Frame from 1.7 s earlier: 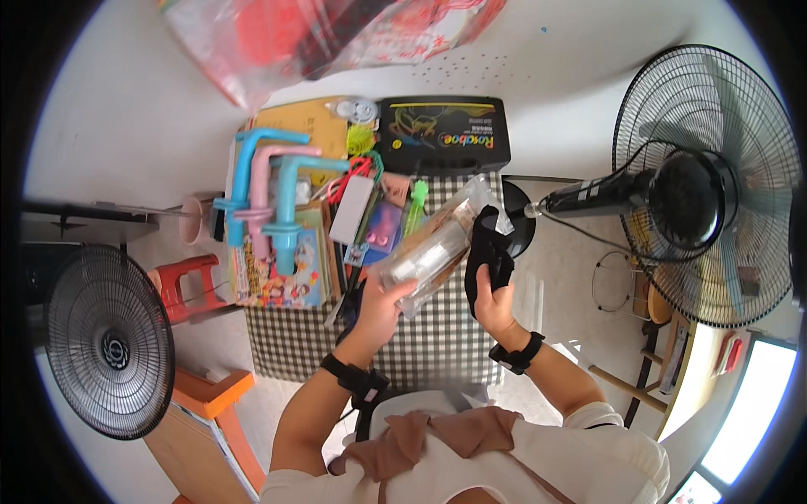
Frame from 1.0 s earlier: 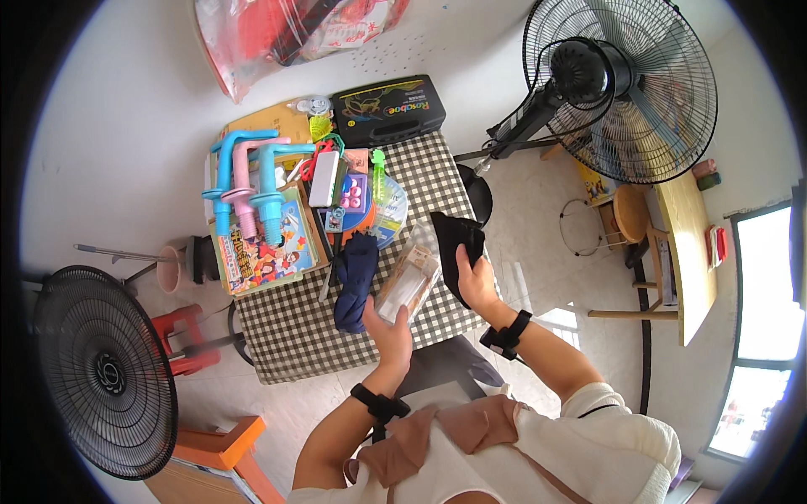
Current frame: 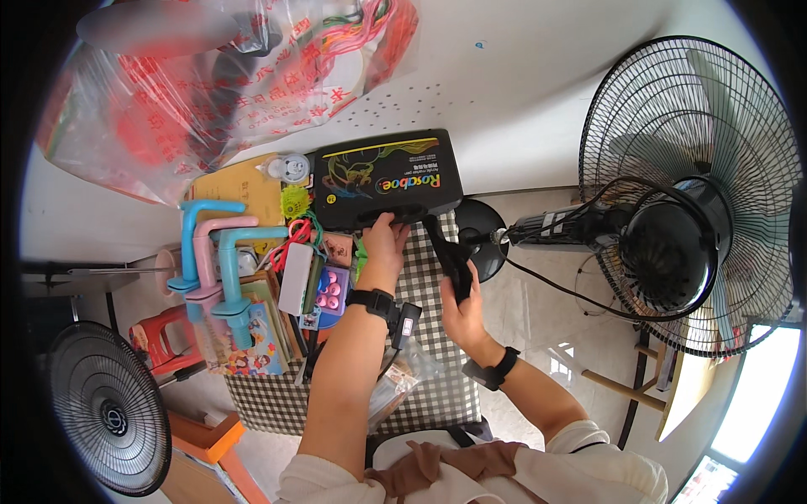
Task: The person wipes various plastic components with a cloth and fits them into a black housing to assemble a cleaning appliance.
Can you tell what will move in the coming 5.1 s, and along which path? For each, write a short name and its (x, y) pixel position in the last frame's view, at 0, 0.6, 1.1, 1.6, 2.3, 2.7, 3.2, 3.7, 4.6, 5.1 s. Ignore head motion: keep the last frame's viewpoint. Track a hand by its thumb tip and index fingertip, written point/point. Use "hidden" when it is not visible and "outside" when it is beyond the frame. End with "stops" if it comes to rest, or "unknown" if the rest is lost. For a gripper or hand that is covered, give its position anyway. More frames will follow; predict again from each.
black cloth: (451, 258) (416, 319) (298, 388) (287, 443) (401, 371) (378, 356) (357, 367) (385, 323) (325, 344) (384, 311)
black Rosaboe marker case: (385, 176) (369, 290) (313, 452) (315, 503) (317, 488) (312, 479) (344, 487) (309, 447) (257, 425) (254, 378)
left hand: (388, 214)/(386, 212) (355, 314)/(344, 295) (313, 419)/(304, 395) (305, 449)/(293, 437) (284, 453)/(272, 442) (277, 437)/(272, 425) (323, 444)/(328, 427) (303, 430)/(305, 418) (296, 416)/(293, 399) (299, 386)/(299, 369)
right hand: (445, 282)/(448, 264) (407, 378)/(389, 350) (292, 422)/(279, 395) (300, 469)/(264, 460) (360, 389)/(362, 347) (344, 397)/(339, 342) (334, 400)/(325, 361) (404, 353)/(417, 320) (314, 393)/(327, 339) (324, 337)/(308, 335)

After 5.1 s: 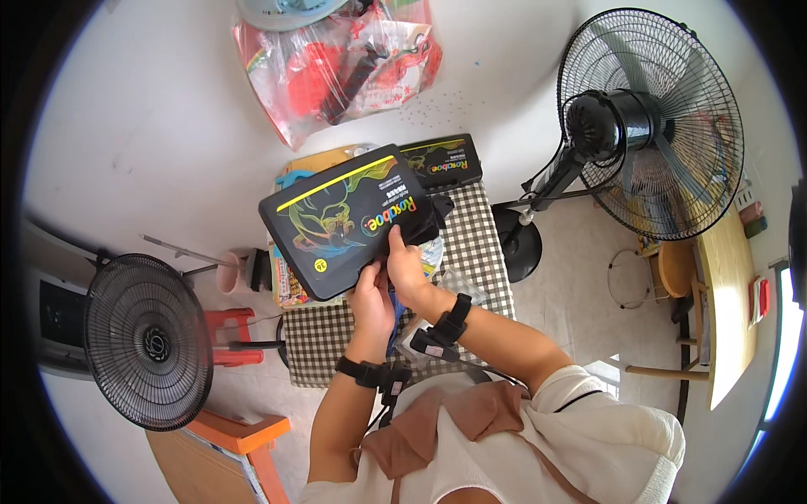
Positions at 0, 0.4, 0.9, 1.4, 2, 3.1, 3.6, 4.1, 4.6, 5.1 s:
black cloth: (436, 213) (443, 200) (450, 207) (413, 210) (389, 228) (420, 269) (476, 217) (501, 292) (480, 269) (482, 234)
black Rosaboe marker case: (349, 220) (359, 227) (372, 237) (417, 263) (418, 253) (381, 233) (397, 220) (447, 262) (461, 288) (463, 285)
left hand: (372, 262)/(373, 252) (375, 265)/(376, 260) (398, 284)/(386, 281) (377, 262)/(384, 264) (360, 271)/(384, 296) (373, 262)/(387, 257) (401, 253)/(411, 259) (434, 279)/(438, 288) (433, 289)/(431, 299) (438, 231)/(431, 234)
right hand: (396, 225)/(380, 243) (428, 206)/(435, 200) (433, 210)/(441, 203) (398, 262)/(411, 200) (388, 287)/(359, 241) (432, 323)/(404, 295) (458, 227)/(452, 238) (496, 297)/(500, 302) (481, 295)/(484, 273) (480, 252)/(488, 242)

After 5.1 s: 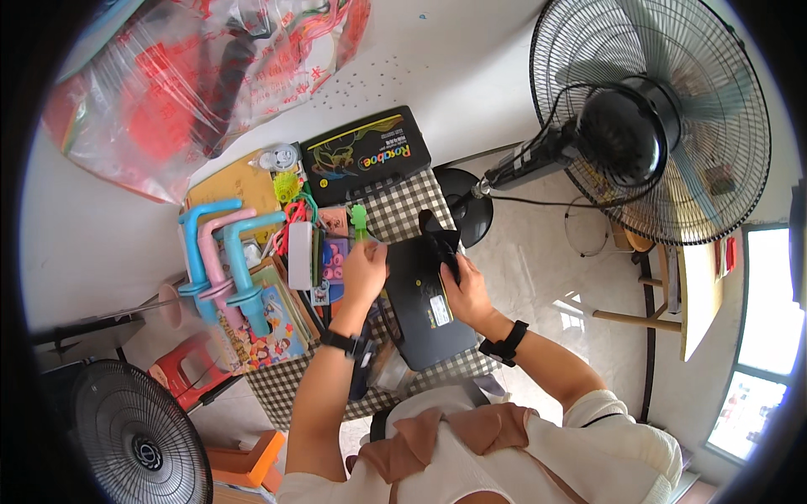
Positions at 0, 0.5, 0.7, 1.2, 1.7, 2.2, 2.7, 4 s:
black cloth: (441, 244) (427, 214) (434, 214) (451, 223) (445, 212) (379, 153) (365, 159) (350, 156)
black Rosaboe marker case: (364, 155) (364, 155) (363, 153) (374, 164) (375, 178) stops
left hand: (384, 246)/(376, 248) (374, 193)/(378, 194) (372, 182)/(375, 180) (379, 193)/(380, 191) (380, 206)/(385, 206) (325, 161)/(319, 143) (315, 160)/(317, 149) (302, 167)/(283, 157)
right hand: (443, 269)/(450, 252) (431, 236)/(434, 226) (436, 234)/(438, 227) (457, 242)/(457, 238) (445, 229)/(446, 225) (377, 167)/(382, 159) (350, 171)/(357, 159) (319, 163)/(325, 158)

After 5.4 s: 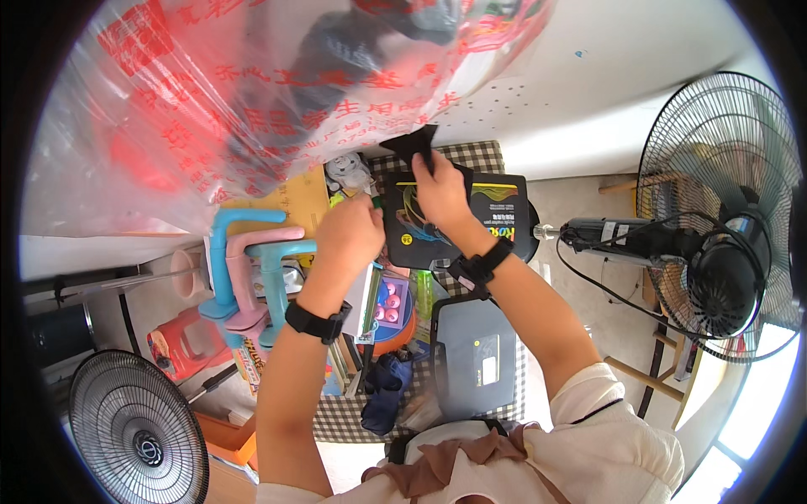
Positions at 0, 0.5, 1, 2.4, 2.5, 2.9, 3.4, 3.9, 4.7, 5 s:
black cloth: (422, 152) (494, 215) (497, 209) (495, 446) (469, 469) (470, 493) (558, 370) (558, 350) (592, 291) (550, 324)
black Rosaboe marker case: (458, 220) (458, 220) (457, 215) (524, 445) (518, 459) (519, 489) (491, 467) (493, 453) (522, 461) (479, 462)
left hand: (377, 214)/(367, 214) (442, 272)/(436, 272) (436, 252)/(433, 255) (462, 447)/(456, 440) (455, 457)/(449, 447) (461, 489)/(450, 465) (426, 492)/(418, 462) (429, 464)/(414, 437) (467, 463)/(455, 453) (443, 459)/(417, 446)
right hand: (416, 157)/(420, 163) (477, 243)/(482, 216) (479, 240)/(484, 213) (474, 473)/(457, 475) outside outside (550, 393)/(516, 373) (548, 382)/(564, 337) (553, 342)/(584, 279) (529, 364)/(534, 323)

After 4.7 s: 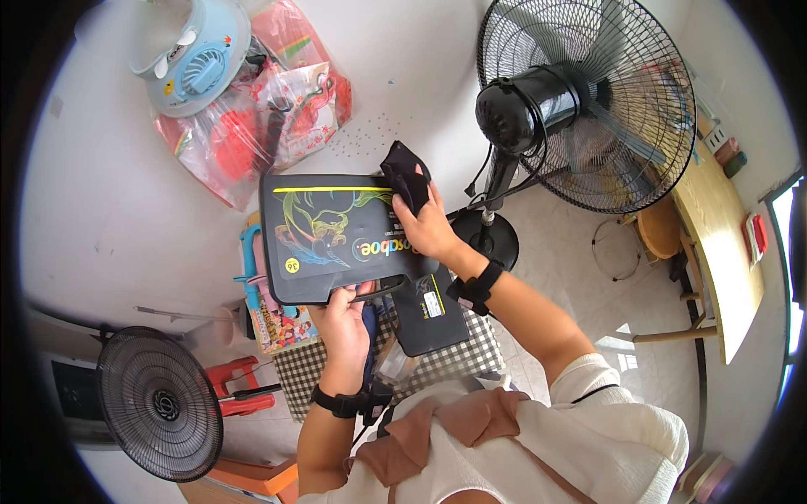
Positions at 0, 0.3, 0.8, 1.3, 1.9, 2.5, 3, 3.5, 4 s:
black cloth: (406, 176) (407, 214) (440, 222) (426, 208) (407, 187) (379, 211) (354, 229) (337, 197) (385, 211)
black Rosaboe marker case: (347, 237) (326, 241) (342, 236) (346, 230) (388, 262) (394, 261) (389, 258) (384, 260) (351, 254)
left hand: (349, 289)/(335, 270) (336, 288)/(318, 272) (358, 283)/(340, 266) (346, 283)/(313, 273) (375, 264)/(375, 268) (350, 280)/(367, 299) (341, 288)/(358, 294) (336, 293)/(357, 313) (305, 289)/(335, 302)
right hand: (392, 209)/(407, 177) (399, 239)/(405, 222) (423, 222)/(423, 220) (407, 218)/(410, 202) (394, 223)/(401, 192) (360, 269)/(361, 196) (367, 298)/(325, 257) (336, 263)/(320, 218) (375, 234)/(392, 189)

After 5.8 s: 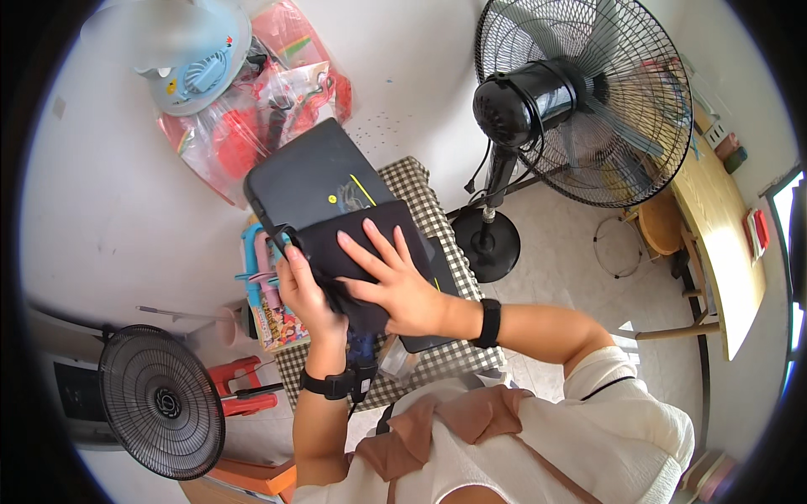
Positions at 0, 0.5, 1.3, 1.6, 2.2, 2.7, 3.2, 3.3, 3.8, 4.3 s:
black cloth: (363, 258) (399, 209) (450, 263) (447, 245) (443, 214) (445, 215) (447, 194) (444, 217) (464, 291) (470, 275)
black Rosaboe marker case: (431, 321) (431, 321) (431, 321) (431, 321) (431, 321) (431, 321) (431, 321) (431, 321) (430, 303) (435, 220)
black Rosaboe marker case: (338, 220) (324, 219) (398, 217) (396, 198) (389, 183) stops
left hand: (285, 249)/(305, 244) (302, 256)/(321, 258) (407, 247)/(404, 246) (410, 218)/(409, 218) (402, 204)/(401, 200) (411, 214)/(403, 210) (395, 229)/(388, 223) (388, 251)/(381, 248) (399, 309)/(398, 305) (424, 254)/(416, 241)
right hand: (384, 315)/(346, 291) (384, 223)/(384, 220) (446, 240)/(445, 237) (442, 234)/(443, 236) (439, 202)/(444, 193) (436, 199)/(444, 185) (446, 220)/(452, 189) (454, 248)/(449, 208) (460, 324)/(453, 289) (463, 286)/(462, 254)

